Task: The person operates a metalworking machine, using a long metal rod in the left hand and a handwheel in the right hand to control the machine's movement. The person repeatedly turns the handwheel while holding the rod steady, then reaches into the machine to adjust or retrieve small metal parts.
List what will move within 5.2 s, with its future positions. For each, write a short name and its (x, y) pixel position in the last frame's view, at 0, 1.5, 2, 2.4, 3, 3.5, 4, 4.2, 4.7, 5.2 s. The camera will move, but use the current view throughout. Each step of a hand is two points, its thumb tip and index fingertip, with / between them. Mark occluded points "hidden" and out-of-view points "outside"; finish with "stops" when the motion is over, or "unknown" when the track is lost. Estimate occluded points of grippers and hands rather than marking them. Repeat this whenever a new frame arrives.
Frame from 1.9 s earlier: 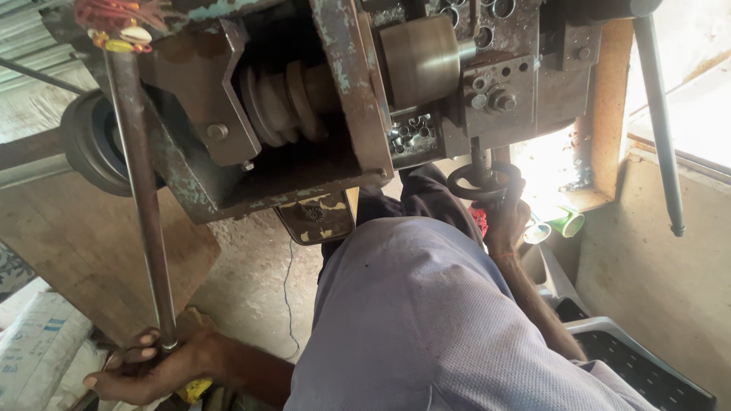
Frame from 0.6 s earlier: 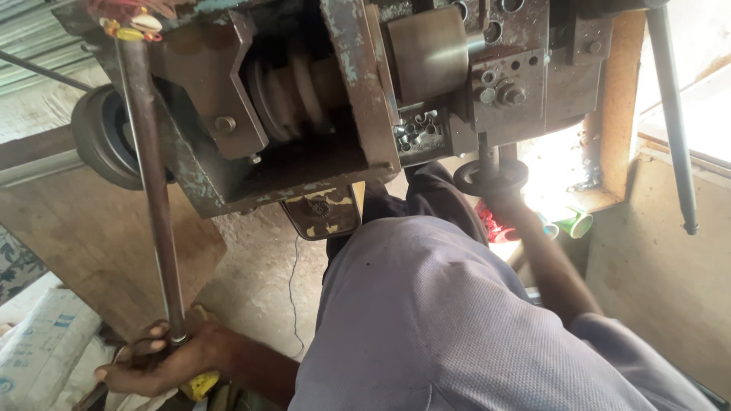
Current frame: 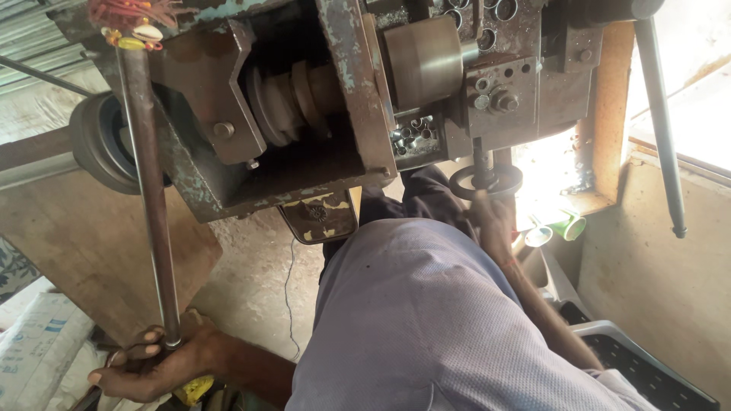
left hand: (102, 377)/(131, 352) (93, 375)/(130, 352) (101, 381)/(131, 353) (98, 384)/(133, 357) (95, 369)/(134, 354) (99, 378)/(138, 356) (90, 378)/(133, 356) (88, 381)/(131, 355) (94, 381)/(129, 354) (92, 374)/(126, 354)
right hand: (482, 189)/(472, 196) (463, 189)/(469, 181) (460, 191)/(462, 190) (527, 183)/(491, 196) (497, 186)/(491, 185) (473, 185)/(473, 179) (463, 190)/(465, 183) (495, 189)/(482, 194) (489, 192)/(502, 182) (487, 201)/(474, 199)

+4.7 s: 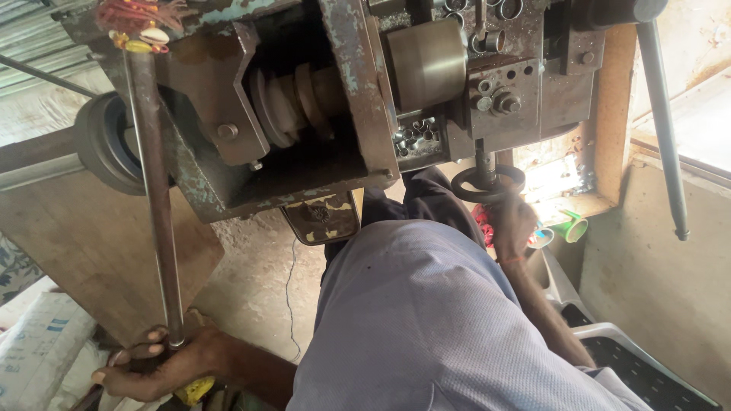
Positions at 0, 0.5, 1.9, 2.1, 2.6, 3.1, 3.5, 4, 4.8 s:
left hand: (97, 379)/(131, 352) (95, 372)/(129, 352) (95, 378)/(140, 359) (99, 379)/(145, 362) (101, 376)/(140, 357) (102, 373)/(146, 357) (96, 376)/(144, 360) (94, 376)/(135, 355) (95, 376)/(126, 349)
right hand: (491, 193)/(504, 183) (488, 201)/(475, 200) (537, 186)/(498, 196) (510, 192)/(490, 202) (479, 210)/(477, 213) (459, 199)/(468, 188) (455, 200)/(458, 195) (533, 182)/(493, 199) (462, 212)/(458, 209)

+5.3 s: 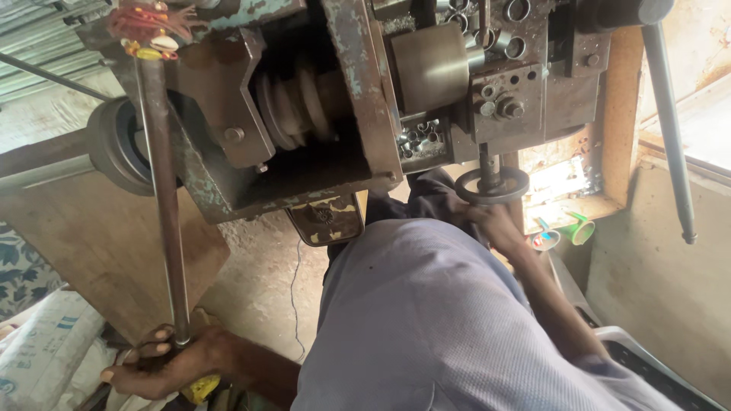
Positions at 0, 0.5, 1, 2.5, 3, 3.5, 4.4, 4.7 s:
left hand: (103, 377)/(147, 358) (103, 379)/(141, 355) (103, 375)/(146, 355) (100, 378)/(142, 354) (130, 361)/(117, 352) (110, 370)/(147, 350) (101, 374)/(147, 356) (155, 330)/(143, 346)
right hand: (462, 207)/(461, 194) (507, 191)/(486, 199) (526, 185)/(498, 196) (476, 201)/(469, 209) (537, 183)/(503, 195) (492, 209)/(497, 194) (510, 180)/(506, 171) (500, 191)/(487, 200)

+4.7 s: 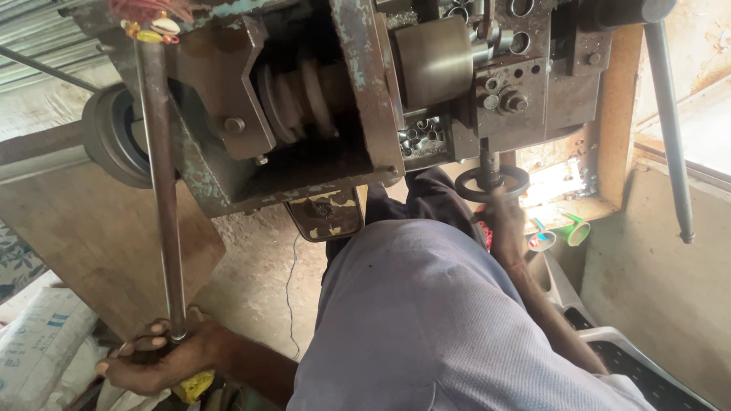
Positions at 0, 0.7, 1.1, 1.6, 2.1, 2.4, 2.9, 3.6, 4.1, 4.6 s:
left hand: (152, 326)/(140, 342) (155, 328)/(107, 371) (168, 317)/(111, 368) (153, 325)/(104, 364) (156, 324)/(103, 371) (134, 355)/(109, 369) (154, 321)/(105, 365) (148, 332)/(105, 365) (158, 322)/(105, 373) (153, 329)/(105, 369)
right hand: (499, 189)/(486, 199) (470, 192)/(472, 194) (480, 206)/(473, 218) (461, 204)/(463, 201) (491, 194)/(483, 202) (539, 183)/(500, 192) (457, 187)/(459, 185) (466, 191)/(476, 182) (468, 203)/(468, 209) (542, 182)/(502, 196)

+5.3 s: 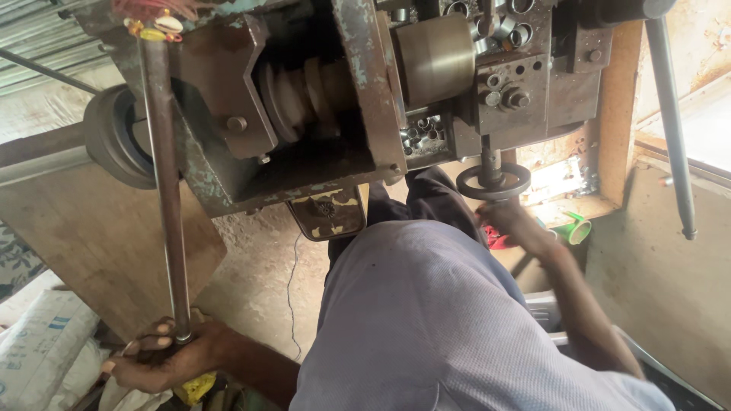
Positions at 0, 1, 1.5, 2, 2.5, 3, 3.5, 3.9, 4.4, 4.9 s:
left hand: (172, 317)/(109, 370) (148, 325)/(97, 366) (140, 344)/(114, 344) (141, 328)/(96, 359) (151, 326)/(106, 362) (146, 321)/(125, 338) (102, 369)/(143, 348) (137, 326)/(99, 356) (162, 319)/(115, 363) (161, 306)/(97, 362)
right hand: (490, 207)/(480, 209) (492, 190)/(479, 206) (543, 178)/(503, 196) (514, 200)/(504, 201) (470, 191)/(474, 180) (456, 198)/(455, 191) (538, 177)/(505, 177) (474, 181)/(475, 176) (484, 192)/(487, 177) (501, 184)/(498, 172)

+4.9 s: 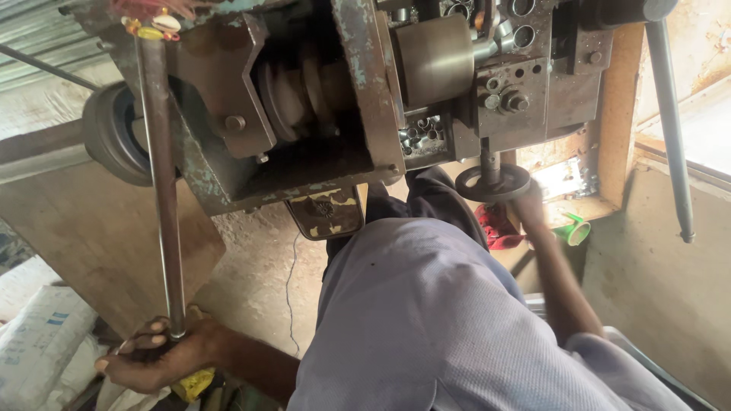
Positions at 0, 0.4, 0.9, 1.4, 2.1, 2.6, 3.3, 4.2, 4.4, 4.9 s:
left hand: (164, 310)/(101, 367) (146, 327)/(95, 372) (152, 325)/(107, 366) (168, 323)/(108, 371) (159, 321)/(117, 361) (157, 326)/(111, 359) (158, 324)/(109, 361) (164, 319)/(107, 361) (152, 325)/(100, 366) (152, 326)/(104, 367)
right hand: (503, 184)/(501, 172) (525, 184)/(491, 196) (543, 180)/(506, 191) (511, 202)/(497, 203) (507, 196)/(500, 187) (531, 184)/(497, 197) (472, 182)/(474, 181) (500, 197)/(494, 187) (469, 187)/(470, 182) (541, 180)/(502, 187)

